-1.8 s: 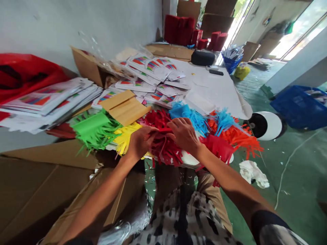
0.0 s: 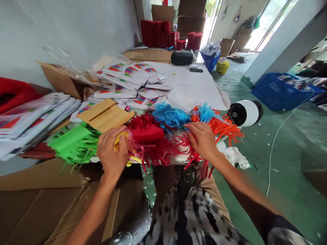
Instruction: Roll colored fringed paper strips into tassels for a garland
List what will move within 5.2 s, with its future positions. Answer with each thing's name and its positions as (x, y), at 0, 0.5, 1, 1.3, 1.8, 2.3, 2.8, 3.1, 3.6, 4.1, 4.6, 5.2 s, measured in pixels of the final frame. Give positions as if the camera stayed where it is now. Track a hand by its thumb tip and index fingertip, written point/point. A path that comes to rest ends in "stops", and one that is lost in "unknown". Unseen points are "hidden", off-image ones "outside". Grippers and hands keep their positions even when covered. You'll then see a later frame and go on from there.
red fringed paper sheet: (194, 152) (197, 146) (243, 188) (247, 199) (212, 169) (201, 154) (198, 155) (197, 153) (196, 154) (196, 154) (204, 151) (200, 151)
left hand: (123, 137)/(126, 129) (192, 133)/(190, 135) (269, 179)/(240, 173) (272, 216)/(252, 198) (199, 191)/(186, 193) (198, 171)/(201, 149) (194, 163)/(197, 158) (191, 153)/(191, 155) (189, 150)/(185, 153) (190, 148)/(187, 149) (195, 157)/(203, 155) (198, 166)/(201, 159)
right hand: (186, 132)/(182, 127) (211, 140)/(209, 141) (281, 161)/(238, 135) (259, 195)/(258, 191) (219, 155)/(221, 156) (199, 144)/(197, 138) (209, 163)/(201, 158) (208, 153)/(207, 155) (205, 150)/(209, 154) (204, 150)/(209, 154) (218, 155)/(209, 148) (209, 165)/(203, 158)

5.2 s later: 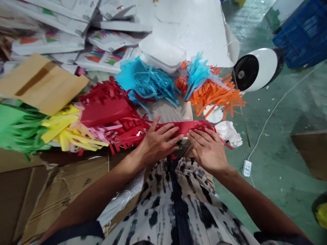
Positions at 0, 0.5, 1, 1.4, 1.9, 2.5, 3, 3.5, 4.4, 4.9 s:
red fringed paper sheet: (184, 128) (180, 129) (180, 127) (180, 135) (177, 135) (178, 135) (180, 132) (180, 134) (179, 132) (177, 132)
left hand: (178, 147)/(184, 139) (173, 144)/(176, 140) (170, 143)/(174, 133) (171, 148)/(178, 143) (169, 143)/(170, 141) (169, 134)/(162, 138) (174, 140)/(180, 136) (163, 144)/(171, 139) (169, 131)/(165, 133) (168, 131)/(164, 133)
right hand: (192, 145)/(186, 137) (194, 141)/(186, 136) (194, 138)/(189, 136) (190, 145)/(184, 138) (189, 138)/(187, 138) (190, 133)/(192, 137) (188, 140)/(179, 138) (196, 144)/(188, 140) (188, 130)/(191, 133) (187, 129)/(190, 131)

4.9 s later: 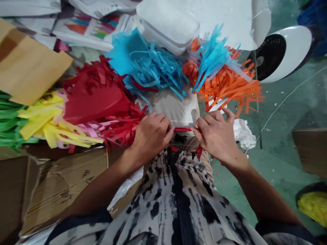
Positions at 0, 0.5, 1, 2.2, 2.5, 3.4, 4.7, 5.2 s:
red fringed paper sheet: (182, 129) (191, 132) (176, 130) (184, 128) (185, 128) (185, 148) (171, 157) (164, 139)
left hand: (172, 128)/(167, 131) (178, 137)/(185, 133) (158, 130)/(166, 129) (178, 126)/(172, 126) (172, 126)/(175, 124) (183, 158)/(187, 151) (180, 135)/(175, 135) (164, 118)/(157, 113)
right hand: (194, 127)/(196, 129) (215, 139)/(203, 137) (194, 136)/(190, 134) (195, 127)/(196, 128) (200, 132)/(196, 128) (195, 154)/(185, 153) (195, 138)/(186, 119) (169, 46)/(163, 49)

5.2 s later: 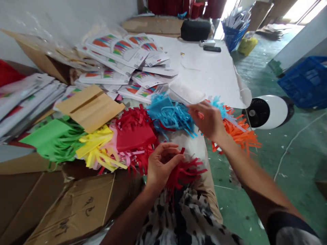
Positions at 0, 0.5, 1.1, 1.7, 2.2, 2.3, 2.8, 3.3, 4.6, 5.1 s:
red fringed paper sheet: (183, 171) (181, 174) (177, 173) (179, 177) (178, 183) (178, 182) (182, 188) (184, 183) (206, 105) (206, 105)
red fringed paper sheet: (135, 135) (135, 135) (135, 135) (135, 135) (135, 135) (135, 135) (135, 135) (135, 135) (140, 139) (141, 130)
left hand: (184, 155)/(178, 150) (180, 157)/(178, 157) (172, 164)/(172, 163) (186, 185)/(187, 184) (191, 193)/(189, 185) (195, 197)/(187, 180) (191, 185)/(187, 183) (188, 178)/(184, 177) (133, 150)/(139, 147) (103, 160)/(102, 136)
right hand: (190, 111)/(186, 111) (191, 102)/(191, 100) (181, 154)/(180, 158) (192, 185)/(190, 185) (196, 192)/(196, 194) (199, 192)/(198, 197) (194, 188)/(195, 189) (194, 180)/(196, 178) (177, 138)/(178, 136) (142, 118)/(150, 125)

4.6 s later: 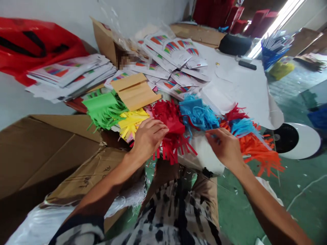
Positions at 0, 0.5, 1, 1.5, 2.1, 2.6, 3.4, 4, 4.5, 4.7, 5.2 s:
red fringed paper sheet: (171, 127) (188, 117) (243, 194) outside (195, 159) (208, 163) (206, 164) (204, 164) (204, 163) (204, 163) (215, 166)
left hand: (167, 133)/(172, 132) (171, 127)/(172, 110) unknown
right hand: (207, 135)/(206, 134) (211, 103)/(208, 112) (273, 205)/(275, 212) unknown

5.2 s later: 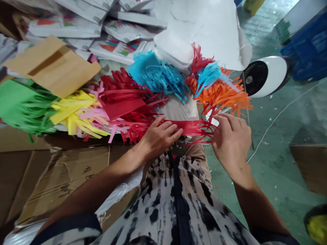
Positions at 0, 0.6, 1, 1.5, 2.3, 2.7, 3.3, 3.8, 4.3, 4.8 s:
red fringed paper sheet: (187, 128) (170, 129) (184, 132) (180, 133) (182, 130) (184, 132) (183, 132) (179, 137) stops
left hand: (174, 133)/(182, 132) (143, 139)/(151, 135) (177, 143)/(185, 137) (168, 131)/(164, 133) (177, 138)/(183, 136) (171, 141)/(183, 139) (168, 142)/(178, 136) (170, 142)/(175, 138) (166, 134)/(163, 135) (169, 134)/(172, 131)
right hand: (213, 131)/(207, 120) (191, 143)/(185, 134) (192, 141)/(187, 135) (192, 134)/(194, 136) (189, 136)/(183, 134) (197, 143)/(191, 136) (191, 140)/(186, 135) (190, 141)/(184, 138) (189, 135)/(190, 137) (187, 133)/(189, 133)

